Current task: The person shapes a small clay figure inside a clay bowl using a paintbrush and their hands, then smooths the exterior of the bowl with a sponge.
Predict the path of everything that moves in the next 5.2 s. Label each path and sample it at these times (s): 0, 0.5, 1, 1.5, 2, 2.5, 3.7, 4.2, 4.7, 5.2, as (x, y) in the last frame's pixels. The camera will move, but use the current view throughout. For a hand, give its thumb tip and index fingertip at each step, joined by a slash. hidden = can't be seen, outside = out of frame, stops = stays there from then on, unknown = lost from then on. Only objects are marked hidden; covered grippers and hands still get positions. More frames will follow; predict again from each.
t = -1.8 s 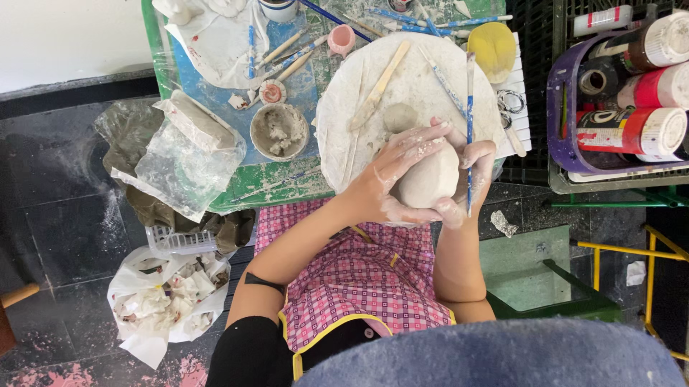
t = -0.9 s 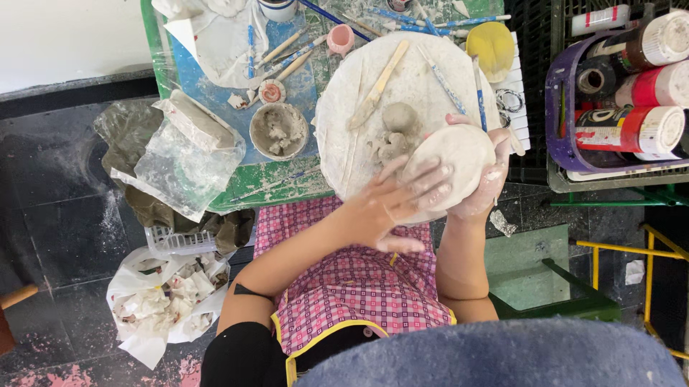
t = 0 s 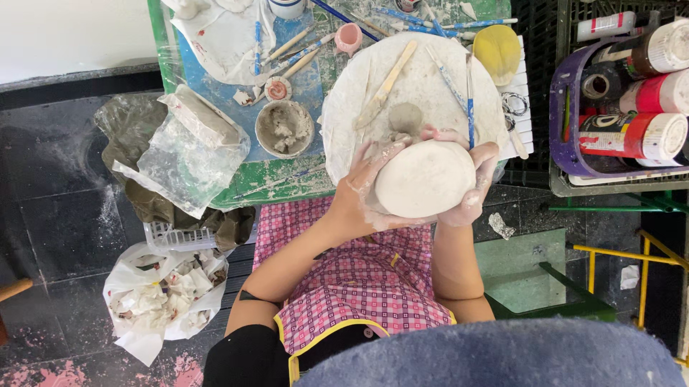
oval clay bowl: (425, 180) (411, 173) (394, 179) (364, 167) (357, 171) (357, 171) (190, 193) (244, 187) (264, 184) (271, 187)
blue paintbrush: (470, 124) (475, 140) (452, 144) (439, 172) (435, 203) (398, 215) (347, 163) (320, 156) (373, 205) (379, 205)
left hand: (420, 224)/(399, 145) (405, 202)/(390, 151) (399, 216)/(376, 160) (350, 207)/(372, 125) (347, 211)/(372, 138) (347, 208)/(366, 132) (144, 230)/(191, 155) (195, 212)/(258, 151) (216, 206)/(265, 144) (221, 211)/(283, 146)
right hand: (466, 192)/(467, 161) (428, 165)/(468, 158) (440, 154)/(447, 159) (422, 195)/(424, 178) (408, 233)/(420, 210) (373, 238)/(381, 225) (347, 167)/(346, 162) (320, 157)/(318, 153) (398, 212)/(393, 206) (401, 204)/(394, 202)

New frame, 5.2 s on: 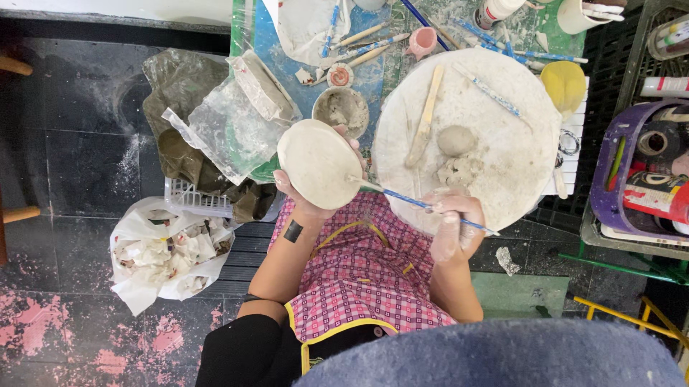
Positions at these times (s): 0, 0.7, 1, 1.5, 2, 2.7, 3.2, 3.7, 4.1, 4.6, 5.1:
oval clay bowl: (320, 164) (324, 163) (325, 164) (326, 165) (327, 165) (325, 164) (325, 163) (318, 155) (332, 156) (361, 150) (390, 144)
blue paintbrush: (424, 205) (445, 198) (423, 195) (420, 193) (418, 208) (422, 201) (436, 198) (560, 166) (536, 174) (535, 149) (535, 149)
left hand: (270, 175)/(338, 128) (277, 173)/(337, 128) (279, 176)/(332, 124) (281, 175)/(337, 125) (289, 179)/(344, 126) (283, 178)/(343, 126) (282, 176)/(340, 127) (274, 154)/(323, 118) (282, 153)/(356, 126) (318, 143)/(377, 115) (352, 143)/(414, 114)
right hand: (448, 209)/(440, 206) (461, 206)/(461, 202) (440, 196)/(443, 194) (445, 193)/(444, 190) (433, 207)/(434, 202) (441, 202)/(440, 197) (453, 200)/(451, 196) (522, 214)/(515, 193) (487, 203)/(489, 199) (532, 200)/(536, 194) (530, 99)/(555, 78)

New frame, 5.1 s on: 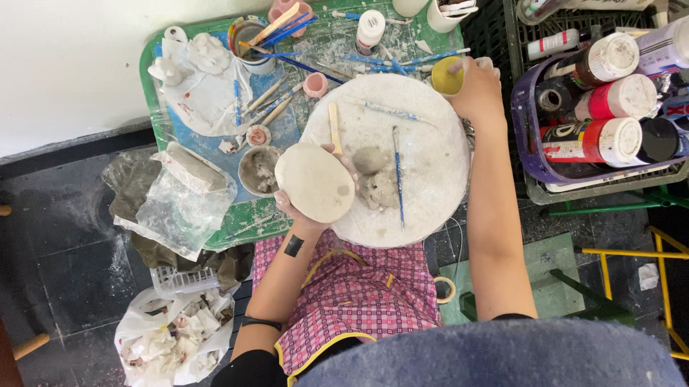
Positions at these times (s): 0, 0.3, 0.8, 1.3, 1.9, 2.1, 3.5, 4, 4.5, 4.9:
oval clay bowl: (314, 183) (313, 187) (324, 181) (335, 187) (337, 188) (343, 187) (344, 190) (344, 190) (331, 182) (331, 186)
yellow sponge: (449, 75) (468, 62) (326, 156) (338, 209) (342, 227) (346, 180) (359, 180) (368, 218) (369, 219) (380, 205)
left hand: (274, 195)/(329, 148) (275, 201)/(330, 150) (283, 186)/(325, 144) (298, 197)/(346, 144) (296, 194)/(353, 147) (309, 197)/(356, 151) (302, 190)/(358, 157) (302, 190)/(366, 156) (303, 200)/(336, 139) (331, 216)/(319, 146)
right hand: (441, 94)/(456, 69) (481, 66)/(480, 56) (341, 164)/(335, 149) (365, 210)/(354, 211) (373, 227)/(361, 226) (369, 187)/(364, 183) (379, 188)/(376, 185) (396, 226)/(387, 225) (368, 216)/(371, 213) (377, 200)/(382, 192)

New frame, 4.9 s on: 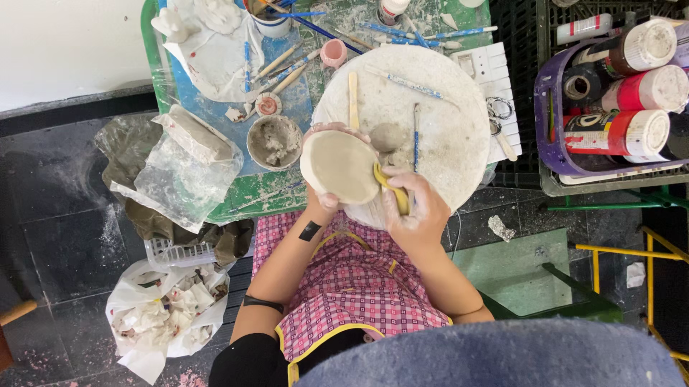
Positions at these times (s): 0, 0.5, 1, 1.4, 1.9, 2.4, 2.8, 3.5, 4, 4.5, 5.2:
yellow sponge: (394, 190) (400, 185) (427, 171) (359, 140) (372, 153) (409, 199) (382, 217) (354, 208) (349, 173) (378, 181) (380, 204)
left hand: (339, 198)/(329, 124) (348, 201)/(326, 130) (353, 202)/(330, 129) (310, 180)/(339, 113) (313, 179)/(343, 115) (317, 184)/(341, 116) (321, 190)/(341, 119) (317, 194)/(347, 124) (319, 187)/(355, 126) (314, 186)/(344, 122) (320, 192)/(344, 123)
right hand: (387, 185)/(394, 177) (396, 178)/(402, 172) (419, 165)/(427, 158) (375, 153)/(374, 147) (390, 165)/(386, 160) (402, 201)/(404, 197) (382, 217)/(383, 214) (372, 220)/(363, 219) (368, 180)/(362, 182) (378, 182)/(378, 178) (376, 199)/(377, 198)

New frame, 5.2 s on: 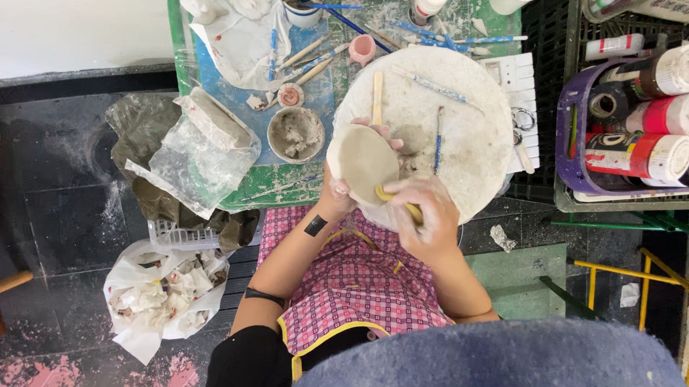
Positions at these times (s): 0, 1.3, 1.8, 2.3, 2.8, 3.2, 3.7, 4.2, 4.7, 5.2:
oval clay bowl: (363, 164) (175, 178) (188, 173) (202, 193) (303, 186) (310, 178) (323, 183) (326, 190) stops
yellow sponge: (401, 202) (481, 179) (481, 180) (476, 180) (401, 199) (369, 206) (390, 196) (395, 205) (394, 200) (360, 222)
left hand: (344, 185)/(368, 118) (134, 185)/(167, 143) (148, 172)/(184, 145) (151, 201)/(211, 153) (250, 184)/(327, 137) (274, 199)/(315, 127) (322, 223)/(315, 138) (329, 235)/(313, 150) (316, 226)/(322, 147) (306, 220)/(322, 143)
right hand: (396, 197)/(399, 196) (496, 159)/(509, 147) (498, 160)/(509, 149) (492, 161)/(501, 152) (393, 192)/(403, 184) (366, 194)/(374, 186) (387, 186)/(393, 178) (386, 194)/(387, 187) (385, 198)/(384, 196) (372, 220)/(374, 222)

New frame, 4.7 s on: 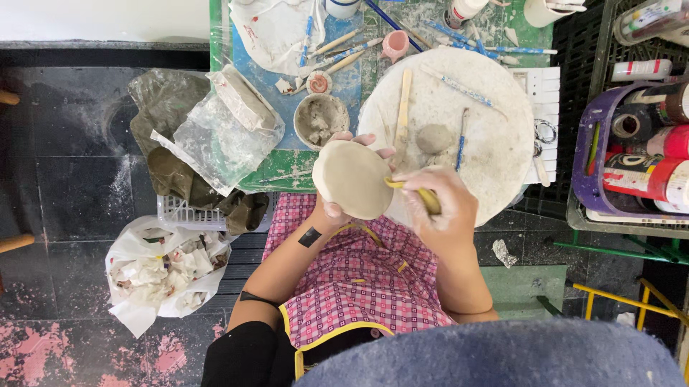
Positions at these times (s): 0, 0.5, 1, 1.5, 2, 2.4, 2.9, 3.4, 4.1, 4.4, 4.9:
oval clay bowl: (352, 178) (351, 179) (353, 186) (364, 190) (360, 185) (298, 156) (214, 144) (227, 136) (222, 152) stops
yellow sponge: (418, 193) (382, 212) (386, 184) (390, 170) (392, 203) (456, 212) (455, 213) (465, 210) (485, 137) (478, 136) hidden
left hand: (337, 211)/(349, 135) (329, 204)/(350, 131) (318, 200)/(368, 139) (332, 199)/(385, 148) (330, 190)/(381, 141) (313, 186)/(301, 125) (244, 156)/(196, 123) (254, 151)/(204, 116) (240, 126)/(193, 81) (238, 18)/outside (239, 6)/outside
right hand: (408, 191)/(409, 188) (393, 211)/(396, 212) (404, 197)/(398, 195) (404, 184)/(406, 182) (411, 217)/(403, 213) (450, 205)/(463, 213) (452, 208)/(467, 215) (467, 202)/(475, 207) (495, 117)/(504, 103) (487, 116)/(499, 95) (374, 71)/(394, 43)

